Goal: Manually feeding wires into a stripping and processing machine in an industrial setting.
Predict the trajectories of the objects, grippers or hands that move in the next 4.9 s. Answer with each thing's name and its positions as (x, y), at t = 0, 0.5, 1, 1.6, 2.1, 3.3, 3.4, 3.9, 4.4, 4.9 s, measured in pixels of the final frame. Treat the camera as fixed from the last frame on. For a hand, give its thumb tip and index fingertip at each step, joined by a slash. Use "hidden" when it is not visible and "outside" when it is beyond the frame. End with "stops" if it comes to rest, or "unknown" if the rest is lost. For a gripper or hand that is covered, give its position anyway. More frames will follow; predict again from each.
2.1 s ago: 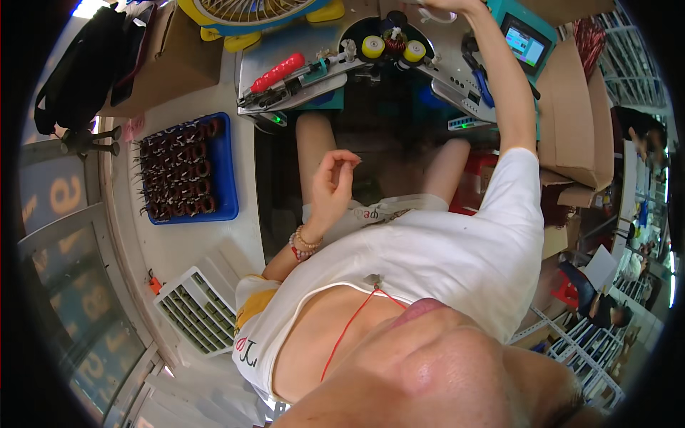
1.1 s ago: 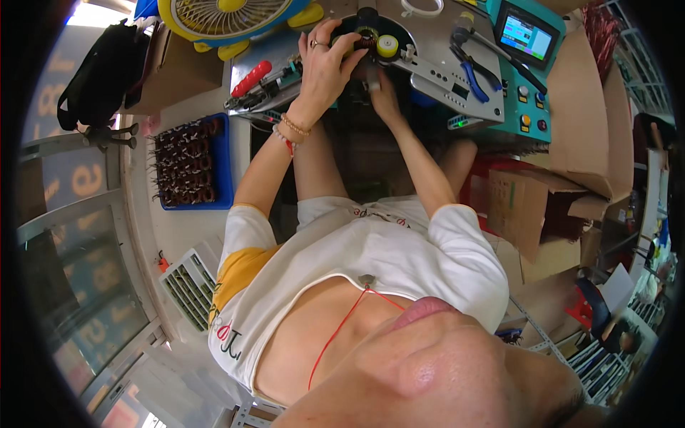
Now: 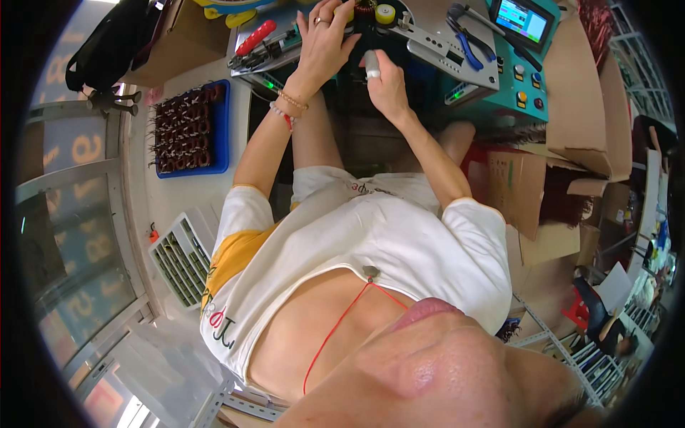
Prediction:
left hand: (360, 31)/outside (368, 17)/(351, 8) (369, 17)/(352, 2) (383, 44)/(381, 59) (359, 10)/outside (334, 14)/(320, 3) (351, 14)/outside (387, 47)/(387, 27) (377, 103)/(395, 83) (292, 12)/(279, 24)
right hand: (372, 63)/(366, 59) outside outside (454, 130)/(445, 117) (398, 27)/(380, 4) (521, 24)/(522, 16) (524, 26)/(526, 17) (443, 15)/outside (362, 116)/(347, 75) (375, 21)/(370, 3)

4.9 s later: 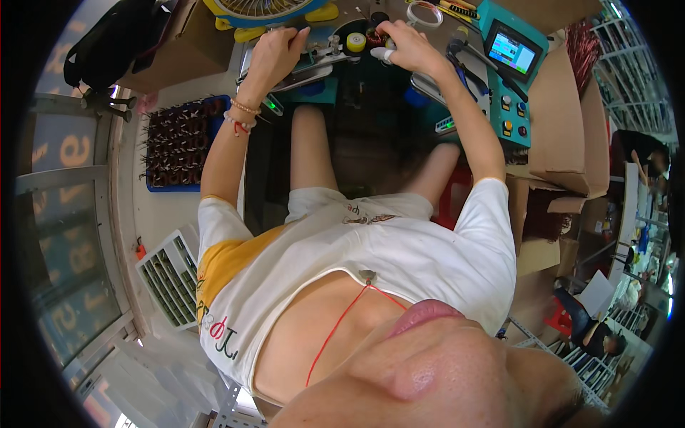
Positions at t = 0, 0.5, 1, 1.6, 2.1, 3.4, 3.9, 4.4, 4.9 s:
green ring core with copper windings: (375, 36) (380, 36) (374, 35) (373, 35) (371, 35) (374, 35) (378, 6) (330, 115) (395, 31)
red toggle clamp handle: (275, 51) (224, 58) (270, 57) (270, 57) (270, 57) (277, 38) (228, 58) (271, 54) (249, 46)
left hand: (311, 32)/(295, 42) (236, 21)/(244, 48) (381, 48)/(355, 24) (379, 39)/(374, 25) (374, 43)/(367, 34) (312, 21)/(299, 24) (238, 26)/(256, 41) (327, 71)/(344, 104) (258, 18)/(257, 41)
right hand: (383, 49)/(381, 30) (385, 45)/(381, 30) (380, 18)/(375, 8) (392, 89)/(378, 80) (354, 59)/(356, 43) (385, 46)/(380, 27) (382, 23)/(382, 5) (352, 125)/(338, 111) (404, 33)/(394, 24)

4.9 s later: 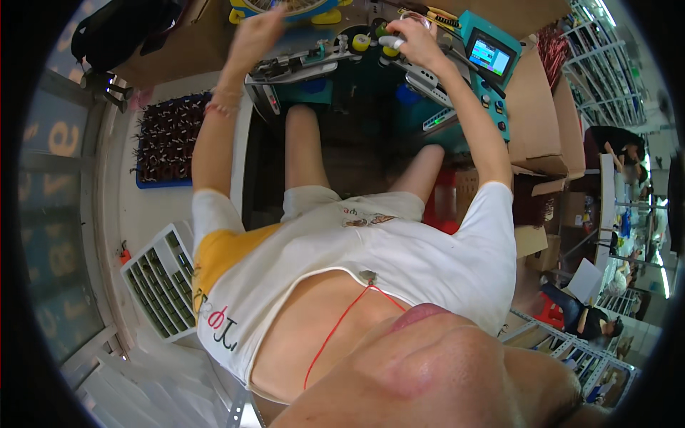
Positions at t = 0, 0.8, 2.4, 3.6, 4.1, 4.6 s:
red toggle clamp handle: (257, 41) (278, 55) stops
length of red copper wire: hidden hidden hidden (366, 88) (379, 72) (391, 32)
left hand: (267, 16)/(262, 39) (311, 30)/(292, 41) (347, 72)/(349, 66) (355, 109)/(368, 105) (375, 90)/(384, 75) (386, 15)/(388, 13)
right hand: (391, 37)/(382, 29) (421, 102)/(415, 90) (621, 199)/(622, 197) (392, 83)/(378, 71) (418, 48)/(412, 35) outside

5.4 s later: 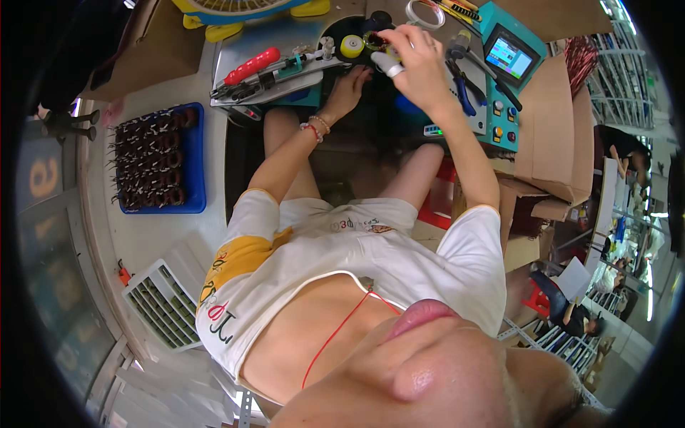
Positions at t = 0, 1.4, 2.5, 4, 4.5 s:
length of red copper wire: (379, 47) (393, 15) outside (389, 97) (381, 77)
left hand: (367, 74)/(370, 71) (379, 54)/(360, 29) (378, 55)/(358, 35) stops
right hand: (389, 56)/(385, 39) (385, 28)/(380, 18) (386, 9)/outside (402, 59)/(393, 36) (400, 36)/(377, 17)

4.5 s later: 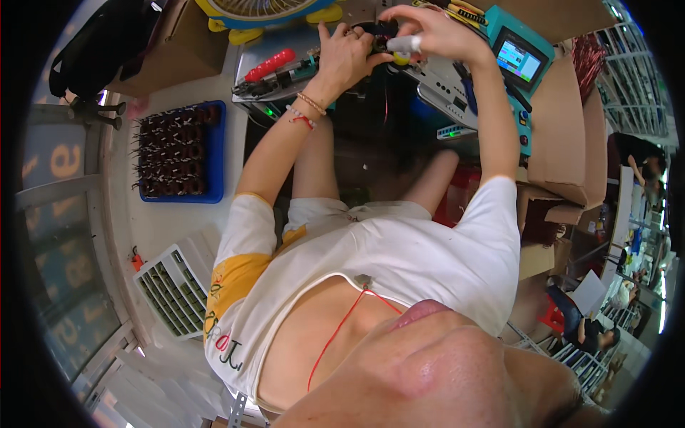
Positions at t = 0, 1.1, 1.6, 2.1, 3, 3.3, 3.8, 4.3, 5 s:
length of red copper wire: (386, 75) (387, 124) (387, 124) (376, 74) (388, 61) (385, 70) (388, 41) (382, 76) (374, 84)
left hand: (388, 58)/(365, 43) (330, 9)/(321, 9) (348, 90)/(347, 87) (360, 117)/(377, 128) (392, 103)/(391, 91) (370, 96)/(378, 91) (380, 137)/(380, 110) (357, 107)/(355, 94) (324, 37)/(313, 39)
right hand: (405, 38)/(383, 21) (419, 60)/(408, 42) (411, 89)/(396, 73) outside (403, 14)/(403, 8) (409, 17)/(399, 10) (406, 15)/(409, 15) (430, 27)/(408, 11) (397, 52)/(383, 35)

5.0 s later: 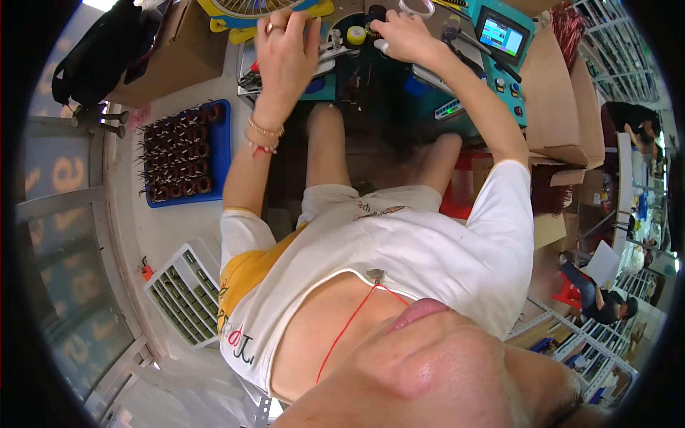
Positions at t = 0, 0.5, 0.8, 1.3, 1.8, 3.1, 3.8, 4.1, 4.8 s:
green ring core with copper windings: (374, 29) (371, 23) (356, 92) (341, 71) (348, 71) (373, 19) (372, 28) stops
red toggle clamp handle: (268, 57) (235, 55) (272, 54) (272, 54) (272, 54) (209, 68) (272, 54) stops
length of red copper wire: (369, 70) (371, 71) (363, 138) (283, 88) (301, 88) (397, 65) (393, 73) (380, 68) (388, 68)
black-handled mallet: (486, 50) (486, 50) (486, 50) (477, 41) (428, 70) (475, 53) stops
left hand: (322, 24)/(311, 27) (246, 28)/(261, 35) (360, 81)/(364, 72) (339, 51)/(354, 68) (343, 48)/(356, 68) (189, 34)/(199, 68) (373, 74)/(369, 70) (380, 91)/(383, 99) (378, 80)/(359, 51)
right hand: (387, 37)/(373, 24) (385, 39)/(371, 23) (416, 64)/(406, 34) (489, 59)/(491, 49) (453, 89)/(453, 77) (384, 30)/(373, 20) (419, 70)/(401, 57) (400, 48)/(392, 45) (416, 63)/(390, 48)

